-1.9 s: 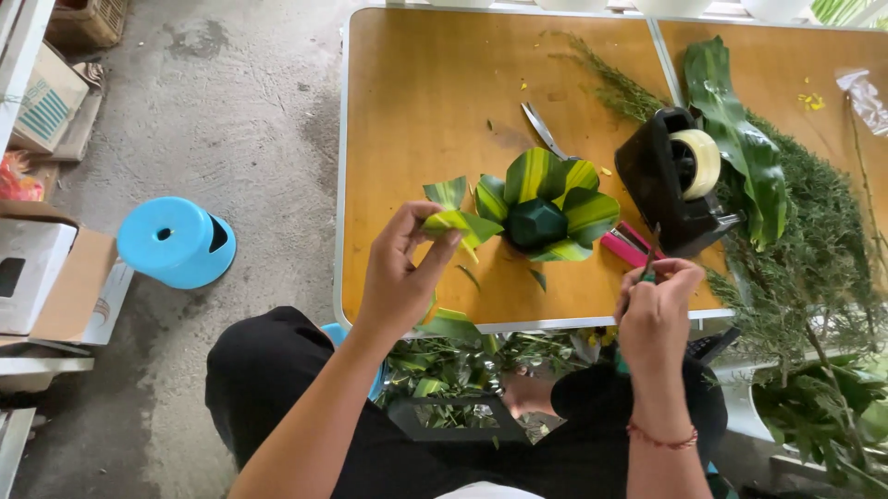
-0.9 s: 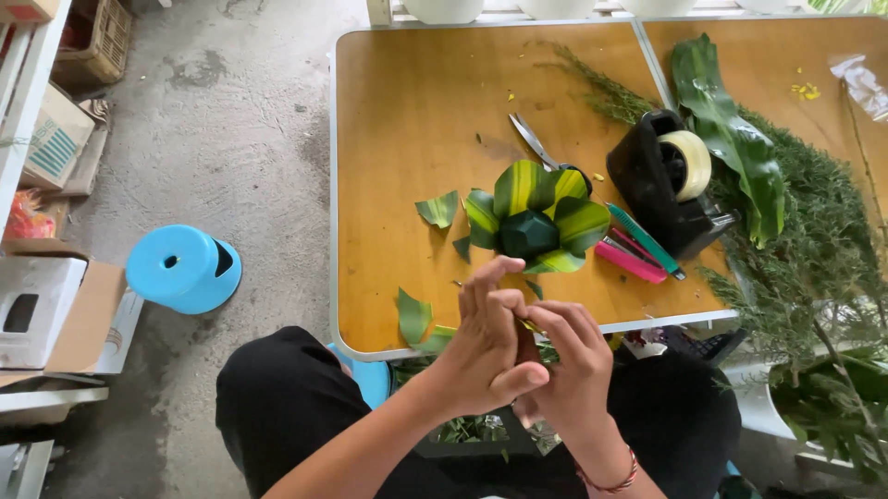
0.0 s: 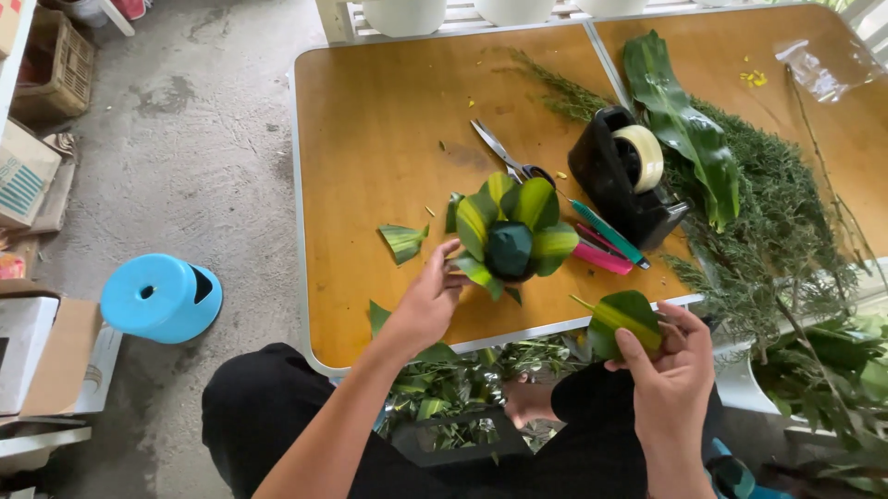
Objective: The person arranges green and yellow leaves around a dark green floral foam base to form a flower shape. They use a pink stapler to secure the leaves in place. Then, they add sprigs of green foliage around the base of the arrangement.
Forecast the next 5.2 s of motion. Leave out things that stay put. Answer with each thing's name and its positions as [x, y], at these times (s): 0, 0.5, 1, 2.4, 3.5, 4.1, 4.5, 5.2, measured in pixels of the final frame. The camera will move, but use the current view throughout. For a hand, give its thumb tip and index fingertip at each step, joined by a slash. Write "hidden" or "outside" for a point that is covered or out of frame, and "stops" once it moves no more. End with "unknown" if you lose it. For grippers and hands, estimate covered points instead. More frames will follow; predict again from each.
trimmed green and yellow leaf: [624, 324] [615, 289] [601, 267] [574, 261] [538, 236] [532, 234] stops
floral foam base with leaf petals: [508, 247] [523, 249] [525, 254] [523, 255] [494, 230] [481, 236] stops
left hand: [458, 283]/[461, 245] [498, 306]/[462, 232] [509, 297]/[476, 242] [515, 298]/[484, 248] [448, 272]/[428, 227] [432, 239]/[431, 225] [448, 243]/[444, 267] [431, 243]/[442, 277]
right hand: [626, 334]/[659, 308] [613, 290]/[626, 278] [597, 272]/[619, 259] [557, 264]/[584, 241] [556, 278]/[569, 237] [522, 277]/[547, 223] [469, 292]/[501, 237] [455, 270]/[500, 233]

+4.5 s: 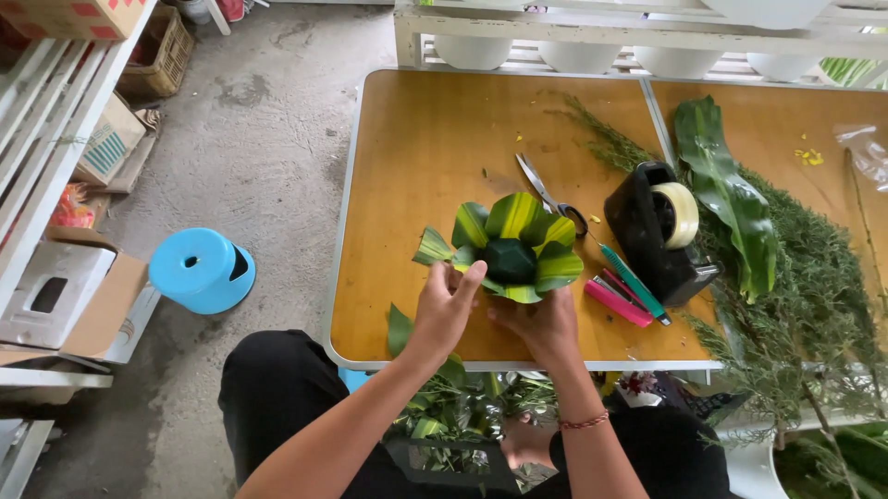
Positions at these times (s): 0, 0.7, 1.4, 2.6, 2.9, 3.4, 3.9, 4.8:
left hand: [473, 262]/[465, 284] [457, 259]/[461, 293] [455, 250]/[453, 282] [460, 251]/[449, 293] [457, 253]/[454, 292] [459, 254]/[456, 296] [459, 242]/[451, 293] [426, 256]/[463, 253]
right hand: [484, 312]/[524, 266] [475, 289]/[524, 262] [479, 290]/[528, 265] [475, 290]/[528, 265] [474, 286]/[527, 260] [474, 288]/[526, 263] [476, 291]/[529, 264] [486, 303]/[534, 271]

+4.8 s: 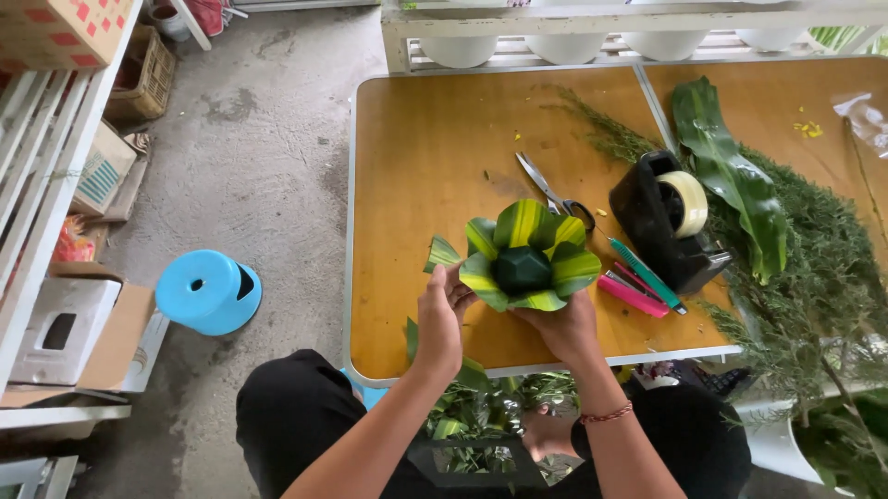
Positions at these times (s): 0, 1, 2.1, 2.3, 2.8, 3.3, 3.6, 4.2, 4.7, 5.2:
left hand: [438, 269]/[474, 261] [443, 263]/[475, 258] [451, 261]/[472, 256] [452, 265]/[471, 259] [491, 273]/[488, 252] [509, 286]/[487, 258] [510, 284]/[488, 256] [498, 280]/[483, 254] [456, 276]/[470, 262] [458, 266]/[469, 261]
right hand: [501, 309]/[544, 272] [556, 298]/[575, 277] [608, 281]/[591, 282] [596, 286]/[582, 290] [599, 295]/[603, 290] [586, 300]/[592, 290] [514, 304]/[518, 287] [514, 278]/[511, 285] [510, 274]/[518, 288] [502, 296]/[509, 292]

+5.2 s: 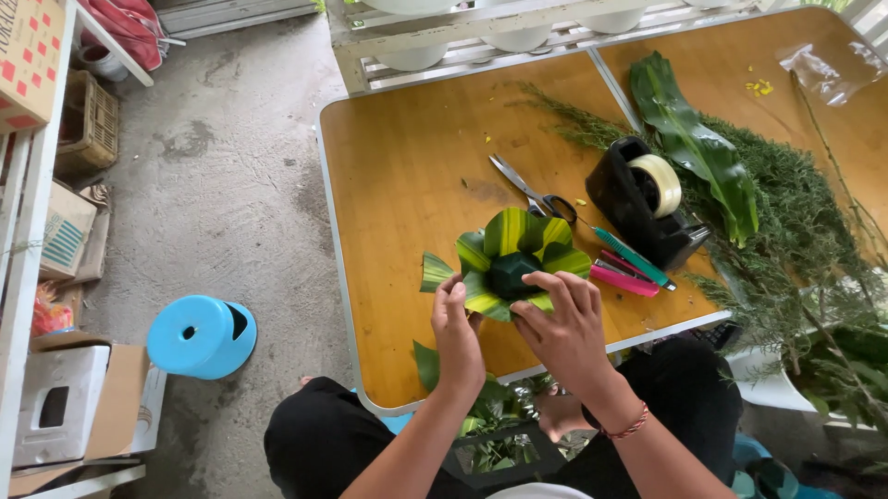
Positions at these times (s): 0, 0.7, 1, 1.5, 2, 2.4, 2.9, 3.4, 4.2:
pink stapler: [624, 276] [624, 276] [624, 276] [624, 276] [600, 290] [610, 306] [514, 339] [492, 344] [479, 332]
right hand: [502, 309]/[507, 305] [537, 311]/[545, 315] [537, 315]/[542, 308] [606, 284]/[621, 265] [599, 306]/[610, 291] [615, 305]/[639, 273] [531, 349]/[527, 321] [524, 351]/[522, 316] [514, 329]/[512, 307]

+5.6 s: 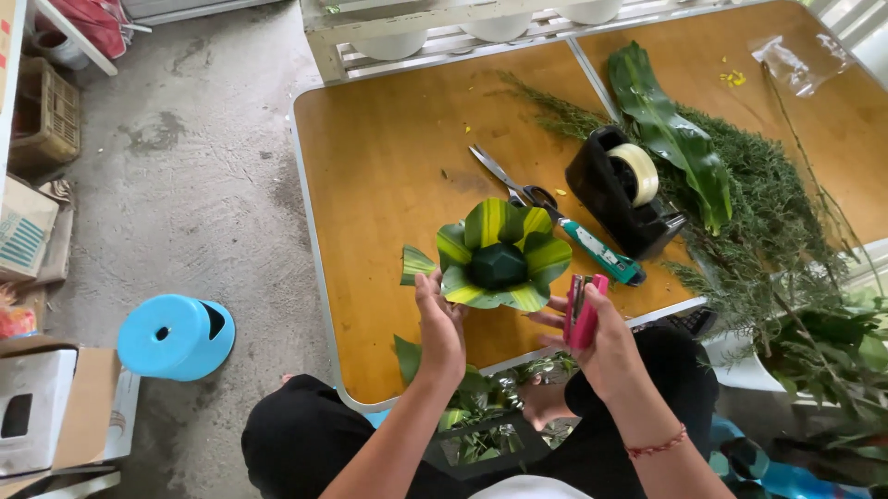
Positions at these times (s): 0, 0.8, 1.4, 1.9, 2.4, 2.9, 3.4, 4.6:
floral foam base with leaf petals: [499, 265] [527, 261] [527, 256] [521, 255] [523, 257] [522, 255] [522, 255] [513, 272]
pink stapler: [586, 310] [640, 250] [734, 327] [603, 213] [556, 220] [550, 221] [555, 210] [634, 392]
left hand: [418, 281]/[437, 267] [426, 236]/[450, 229] [486, 168]/[529, 217] [483, 165]/[537, 207] [478, 170]/[532, 202] [482, 163]/[539, 194] [484, 164]/[538, 195] [446, 230]/[443, 228]
right hand: [588, 286]/[565, 292] [630, 226]/[630, 231] [753, 306]/[715, 304] [588, 227]/[597, 220] [555, 220]/[576, 225] [553, 223]/[568, 226] [559, 209]/[577, 222] [629, 377]/[636, 372]

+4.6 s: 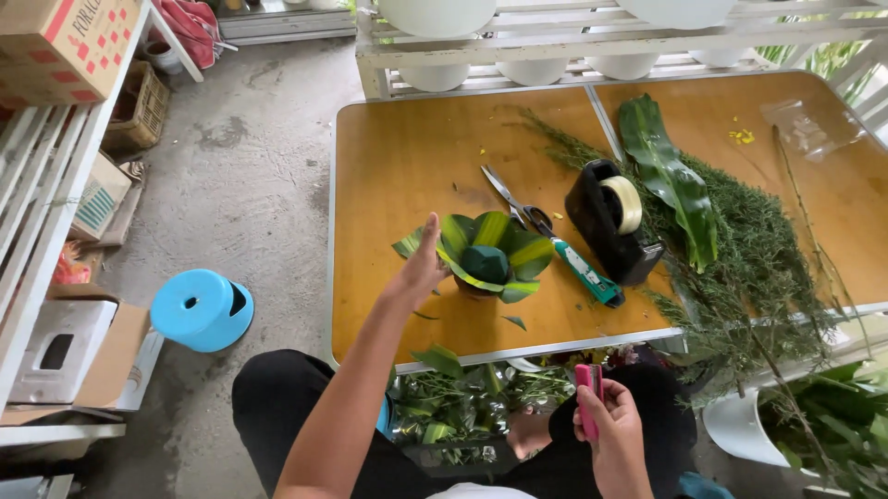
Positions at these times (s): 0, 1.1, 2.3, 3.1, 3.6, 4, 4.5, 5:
floral foam base with leaf petals: [484, 263] [497, 282] [500, 284] [507, 283] [492, 282] [499, 284] [489, 275] [451, 241]
pink stapler: [588, 399] [603, 385] [491, 216] [486, 233] [485, 231] [503, 172] [551, 308] [519, 250]
left hand: [430, 216]/[436, 224] [438, 221]/[471, 251] [436, 234]/[475, 247] [443, 234]/[478, 246] [436, 228]/[477, 244] [438, 229]/[485, 247] [427, 236]/[467, 250] [374, 216]/[415, 220]
right hand: [584, 383]/[595, 383] [620, 367]/[595, 364] [494, 232]/[497, 213] [485, 251]/[484, 236] [487, 251]/[481, 239] [487, 188]/[495, 163] [568, 287]/[552, 295] [530, 230]/[513, 234]

